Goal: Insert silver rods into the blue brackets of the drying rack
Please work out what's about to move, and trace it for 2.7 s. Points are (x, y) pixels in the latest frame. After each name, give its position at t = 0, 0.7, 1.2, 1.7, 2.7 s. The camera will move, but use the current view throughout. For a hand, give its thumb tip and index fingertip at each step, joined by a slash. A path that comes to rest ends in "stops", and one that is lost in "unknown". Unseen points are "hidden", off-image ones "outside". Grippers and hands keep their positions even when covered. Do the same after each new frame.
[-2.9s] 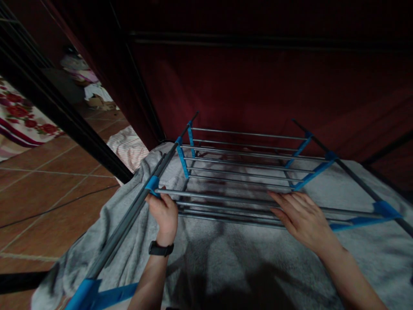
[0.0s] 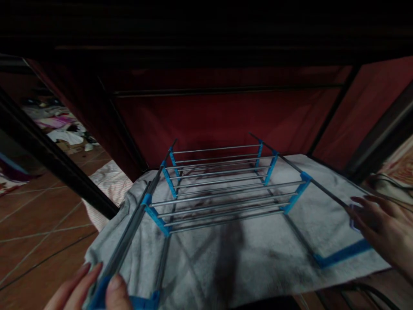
right hand: (349, 214)/(352, 202) (353, 221)/(352, 207) (284, 286)/(277, 265) (284, 276)/(277, 263) (284, 275)/(278, 262)

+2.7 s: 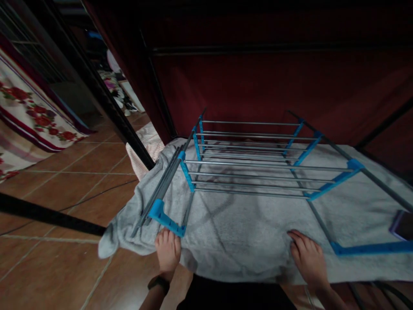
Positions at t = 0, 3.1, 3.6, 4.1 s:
silver rod: hidden (253, 250) (249, 243) (261, 232)
right hand: (293, 246)/(289, 235) (300, 242)/(296, 242) (302, 233)/(300, 232) (296, 232)/(295, 231)

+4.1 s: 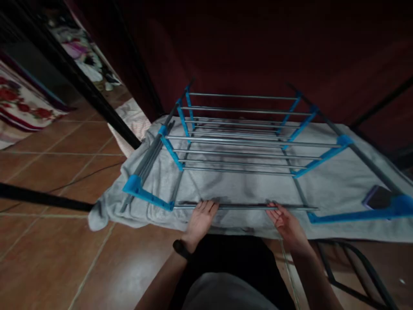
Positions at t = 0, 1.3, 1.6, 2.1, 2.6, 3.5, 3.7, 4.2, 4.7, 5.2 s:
silver rod: (244, 207) (241, 203) (235, 201) (234, 201) stops
left hand: (211, 212)/(218, 207) (213, 209)/(219, 204) (216, 207)/(218, 202) (216, 206)/(217, 200) stops
right hand: (276, 206)/(276, 205) (274, 203)/(274, 202) (276, 202)/(277, 201) (281, 200)/(280, 201) (284, 200)/(283, 198) stops

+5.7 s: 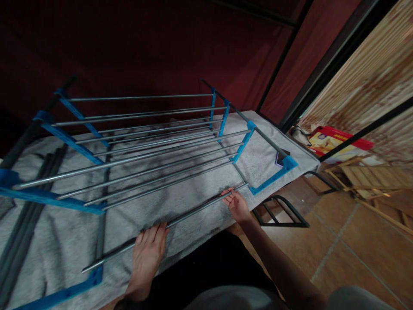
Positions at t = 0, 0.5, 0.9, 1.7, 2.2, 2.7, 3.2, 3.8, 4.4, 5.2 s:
silver rod: (185, 216) (185, 216) (185, 216) (185, 216) (185, 217) (186, 216) (182, 220) stops
left hand: (167, 233)/(166, 225) (166, 233)/(166, 226) (167, 233)/(166, 225) (166, 233)/(167, 225) (168, 233)/(166, 226) (160, 234)/(160, 229) (151, 235)/(152, 232) (145, 239)/(144, 237) (143, 248)/(138, 246) (145, 249)/(144, 240)
right hand: (232, 191)/(231, 191) (232, 190)/(230, 193) (231, 192)/(231, 191) (231, 191)/(231, 191) (231, 191)/(231, 191) (234, 188)/(234, 190) (247, 186)/(239, 191) (248, 188)/(244, 194) stops

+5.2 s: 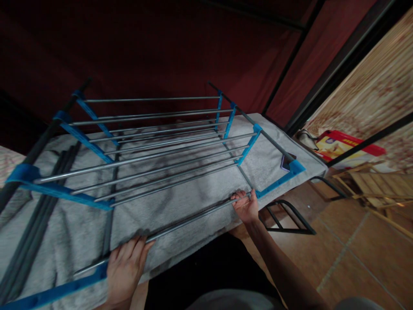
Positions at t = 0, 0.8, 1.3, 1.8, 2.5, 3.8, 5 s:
right hand: (252, 188)/(247, 195) (245, 188)/(244, 195) (244, 188)/(244, 195) (245, 188)/(244, 194) (245, 187)/(244, 193) (245, 188)/(244, 194) (243, 189)/(243, 193)

